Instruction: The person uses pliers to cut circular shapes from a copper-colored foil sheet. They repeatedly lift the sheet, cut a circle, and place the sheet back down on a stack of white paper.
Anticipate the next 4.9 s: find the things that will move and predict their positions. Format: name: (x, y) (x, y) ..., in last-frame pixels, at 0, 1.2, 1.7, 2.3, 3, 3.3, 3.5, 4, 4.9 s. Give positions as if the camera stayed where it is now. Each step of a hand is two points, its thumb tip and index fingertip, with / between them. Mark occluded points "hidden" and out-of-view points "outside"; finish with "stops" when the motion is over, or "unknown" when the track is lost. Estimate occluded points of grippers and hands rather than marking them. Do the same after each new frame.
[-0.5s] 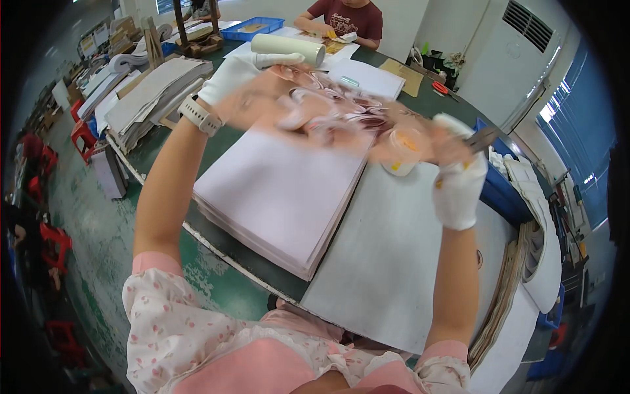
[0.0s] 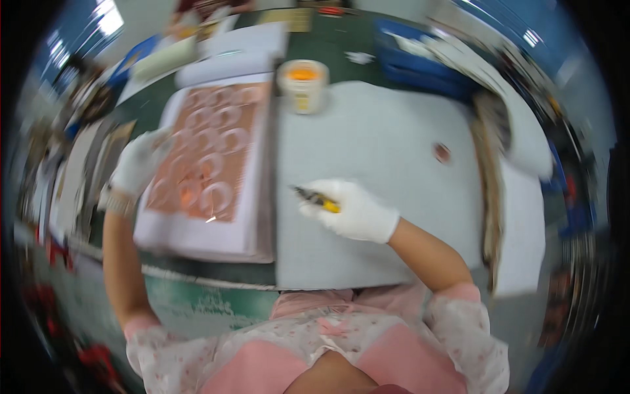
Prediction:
embossed copper foil sheet: (205, 150) (259, 155) stops
yellow-handled pliers: (318, 200) (488, 320) (501, 284) (545, 238) (578, 182) (555, 247) (545, 242) (551, 221) (518, 317)
white paper sheet: (519, 227) (519, 227) (518, 229) (555, 175) (554, 166) stops
embossed copper foil sheet: hidden hidden hidden (526, 209) (526, 209) (525, 206) (534, 196) (533, 194) (507, 255)
left hand: (168, 145)/(166, 132) (244, 94)/(239, 85) (247, 94)/(242, 87) (242, 88)/(239, 80) (501, 176)/(514, 179) (503, 163)/(512, 165) (517, 155)/(519, 159) (504, 156)/(517, 151) (474, 144)/(463, 138)
right hand: (307, 210)/(302, 195) (475, 313)/(479, 304) (495, 286)/(504, 280) (590, 126)/(587, 115) (573, 179)/(575, 177) (557, 236)/(552, 242) (556, 227)/(546, 236) (558, 210)/(554, 206) (519, 306)/(524, 302)

